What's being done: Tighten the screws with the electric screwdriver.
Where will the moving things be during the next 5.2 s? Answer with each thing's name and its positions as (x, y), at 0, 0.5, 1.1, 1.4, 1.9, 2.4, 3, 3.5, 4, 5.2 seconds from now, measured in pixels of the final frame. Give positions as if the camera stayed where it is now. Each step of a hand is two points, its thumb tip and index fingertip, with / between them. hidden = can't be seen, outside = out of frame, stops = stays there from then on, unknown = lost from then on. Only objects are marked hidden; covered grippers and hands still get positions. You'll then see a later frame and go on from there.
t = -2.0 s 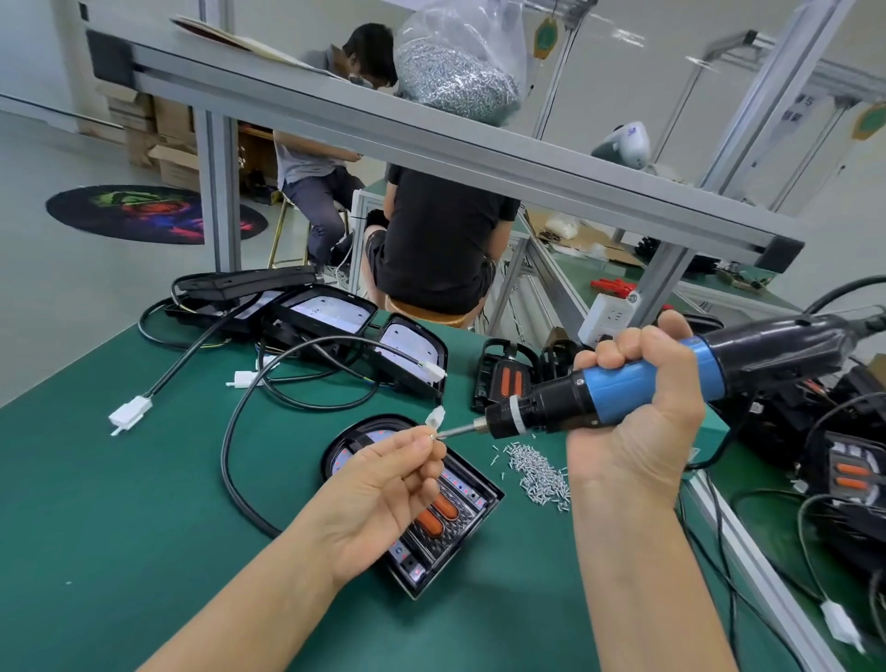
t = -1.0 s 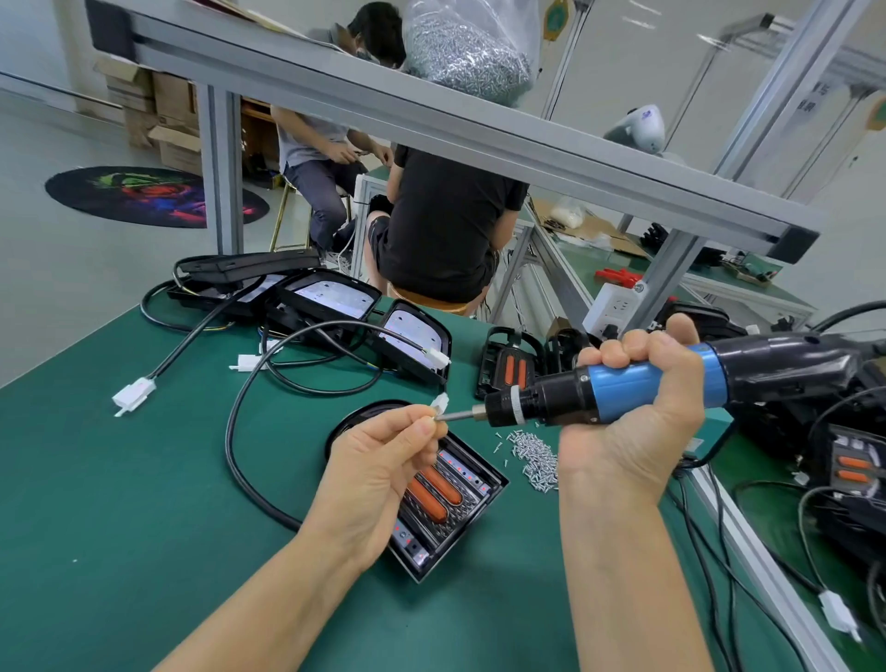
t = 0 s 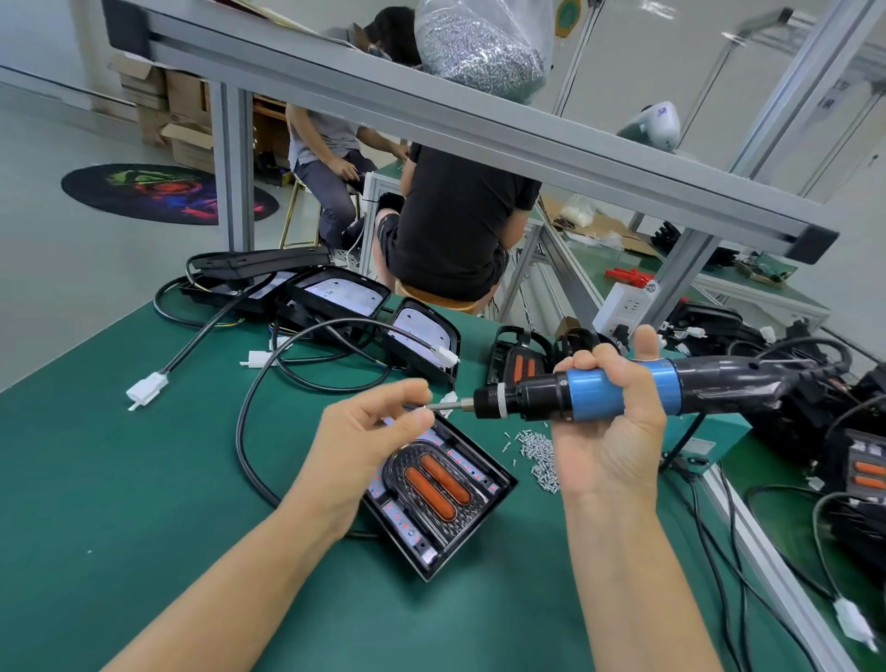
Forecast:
blue and black electric screwdriver: (640, 389) (582, 372) (555, 355) (550, 351) (532, 335) (529, 338) (530, 337) (528, 335) (509, 340) (762, 499)
black lamp assembly with orange strips and cable: (431, 488) (433, 480) (435, 480) (435, 480) (434, 481) (433, 480) (429, 480) (426, 479) (419, 479) (470, 487)
small silver screw: (422, 407) (408, 432) (407, 429) (409, 429) hidden hidden hidden hidden hidden hidden
left hand: (425, 417)/(429, 391) (368, 421)/(361, 417) (370, 419)/(366, 414) (374, 419)/(371, 412) (372, 425)/(370, 415) (369, 429)/(369, 416) (370, 427)/(369, 413) (369, 428)/(367, 413) (366, 429)/(365, 415) (380, 397)/(395, 373)
right hand: (590, 352)/(636, 322) (535, 347)/(579, 314) (508, 339)/(548, 298) (502, 336)/(541, 295) (478, 330)/(500, 320) (474, 327)/(493, 326) (475, 328)/(500, 323) (479, 320)/(502, 324) (455, 331)/(482, 333) (718, 450)/(768, 446)

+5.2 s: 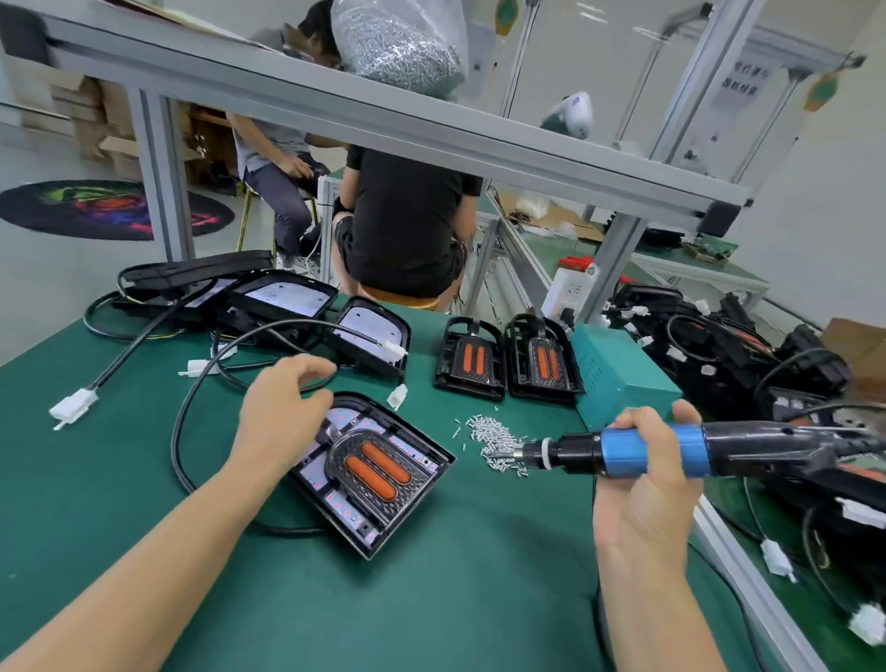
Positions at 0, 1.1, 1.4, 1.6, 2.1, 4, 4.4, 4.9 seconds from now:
blue and black electric screwdriver: (671, 452) (685, 477) (690, 478) (690, 475) (687, 439) (575, 407) (566, 407) (660, 468)
small silver screw: hidden hidden hidden (499, 392) (440, 423) (423, 463) hidden hidden
left hand: (321, 393)/(335, 369) (450, 424)/(463, 428) (478, 403)/(483, 415) (489, 400)/(497, 397) (431, 425)/(445, 418) (414, 443)/(415, 455) (415, 444)/(415, 458) (422, 425)/(423, 437)
right hand: (633, 411)/(674, 402) (647, 433)/(688, 427) (647, 431)/(690, 426) (649, 429)/(691, 423) (638, 389)/(683, 382) (535, 381)/(568, 370) (524, 383)/(545, 386) (620, 421)/(653, 426)

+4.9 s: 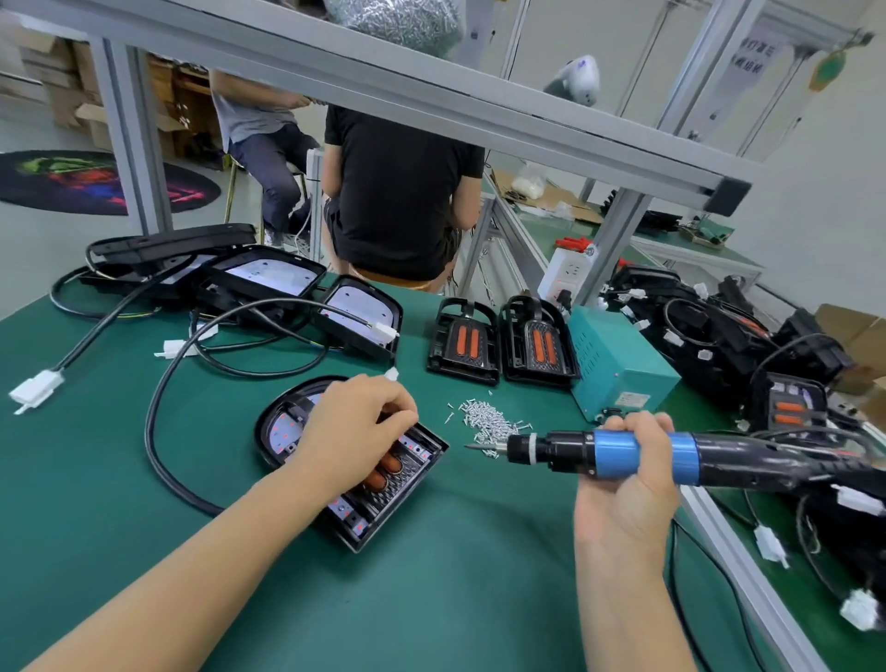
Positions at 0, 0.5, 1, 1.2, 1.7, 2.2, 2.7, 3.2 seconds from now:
blue and black electric screwdriver: (662, 457) (669, 476) (671, 472) (689, 470) (734, 433) (663, 408) (582, 392) (521, 422)
small silver screw: hidden hidden hidden hidden (441, 411) (396, 428) (333, 437) (337, 518)
left hand: (413, 410)/(415, 423) (465, 420)/(472, 429) (453, 441)/(463, 437) (468, 425)/(468, 434) (437, 420)/(442, 419) (397, 442)/(400, 440) (338, 451)/(337, 443) (326, 461)/(329, 469)
right hand: (621, 408)/(656, 413) (634, 433)/(673, 434) (635, 427)/(673, 427) (654, 423)/(690, 425) (692, 373)/(724, 381) (616, 354)/(651, 350) (528, 345)/(562, 335) (468, 397)/(510, 374)

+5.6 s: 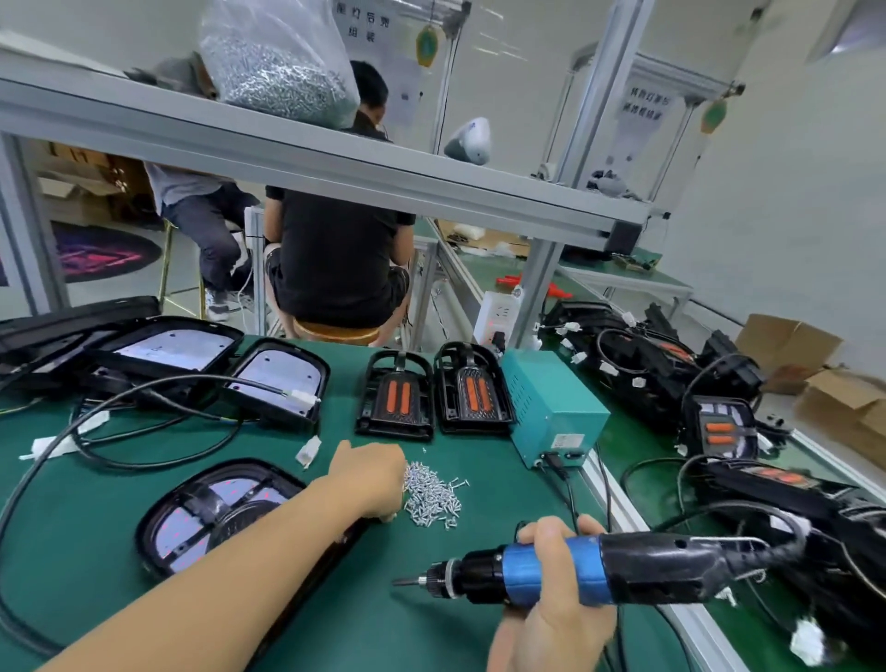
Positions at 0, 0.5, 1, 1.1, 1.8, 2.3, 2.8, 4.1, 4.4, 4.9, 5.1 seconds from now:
blue and black electric screwdriver: hidden hidden (592, 508) (590, 497) (556, 486) (564, 490) (599, 486) (606, 459) (586, 447) (547, 423) (529, 412)
small silver screw: hidden hidden hidden hidden hidden hidden hidden (410, 473) (391, 464) (343, 457) (315, 455)
left hand: (374, 499)/(387, 498) (382, 479)/(392, 487) (392, 495)/(402, 507) (392, 506)/(403, 512) (405, 511)/(410, 506) (406, 513)/(410, 510) (411, 504)/(426, 486) (385, 460)/(402, 453) (367, 454)/(377, 439) (319, 452)/(327, 429) (301, 458)/(306, 438)

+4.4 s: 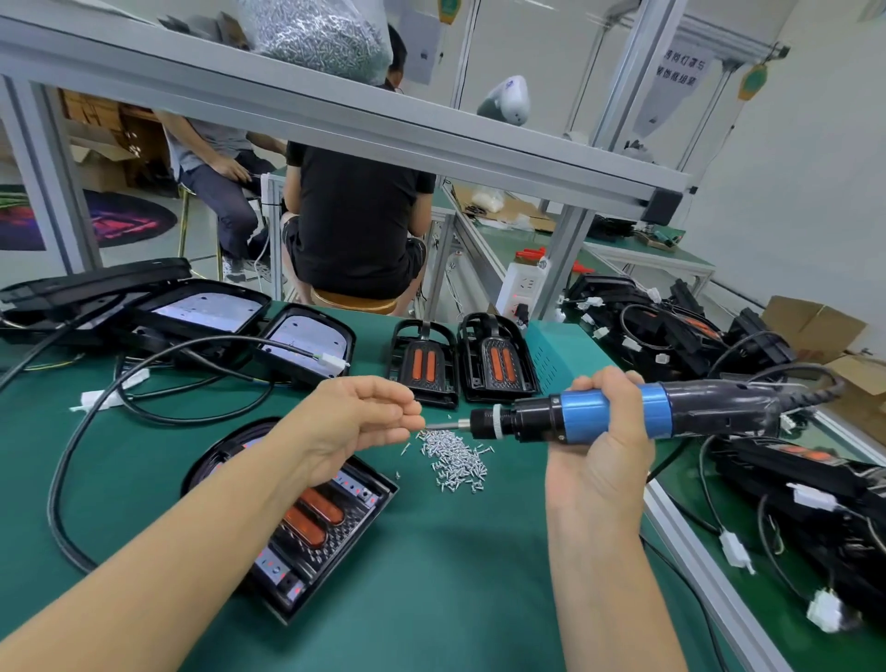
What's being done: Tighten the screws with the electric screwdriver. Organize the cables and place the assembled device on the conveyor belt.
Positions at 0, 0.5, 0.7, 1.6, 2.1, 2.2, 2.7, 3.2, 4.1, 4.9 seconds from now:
blue and black electric screwdriver: (624, 414) (588, 389) (572, 377) (465, 350) (394, 371) (382, 375) (331, 391) (288, 394) (604, 456) (560, 488)
black lamp assembly with orange strips and cable: (296, 515) (296, 515) (296, 515) (296, 515) (296, 515) (296, 515) (292, 509) (295, 509) (292, 494) (292, 494)
small silver screw: (424, 427) (380, 418) (355, 414) (229, 426) hidden hidden hidden hidden hidden hidden
left hand: (400, 416)/(411, 402) (357, 412)/(364, 390) (343, 415)/(345, 398) (224, 437)/(246, 423) (181, 475)/(198, 473) (188, 477)/(203, 477) (178, 482)/(191, 477) (176, 485)/(191, 478) (169, 517)/(182, 509) unknown

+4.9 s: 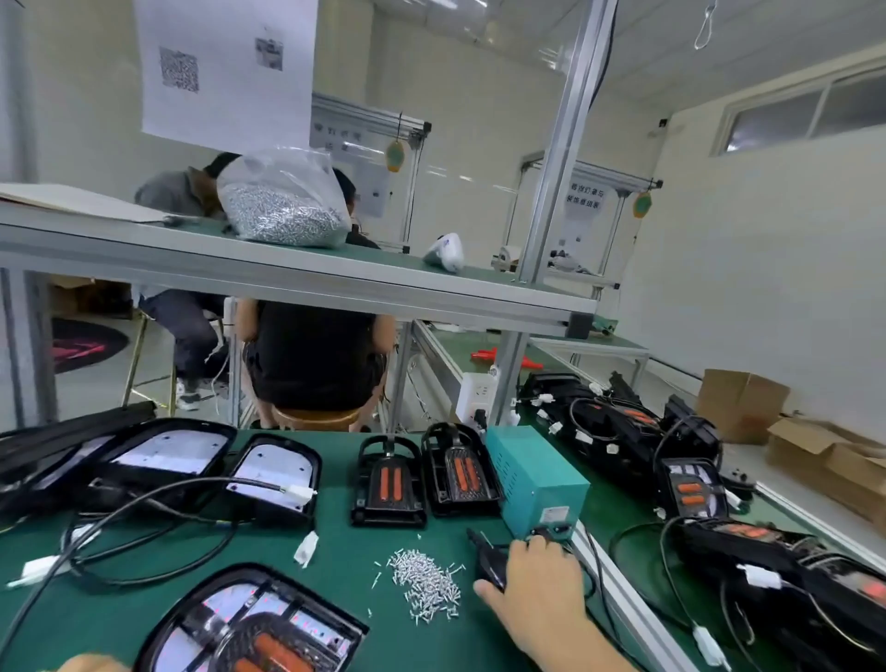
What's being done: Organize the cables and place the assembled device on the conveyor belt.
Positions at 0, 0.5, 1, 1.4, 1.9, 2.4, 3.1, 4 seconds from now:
black lamp assembly with orange strips and cable: (256, 640) (256, 640) (300, 594) (297, 577) (254, 626) (222, 598) (237, 606) (393, 600)

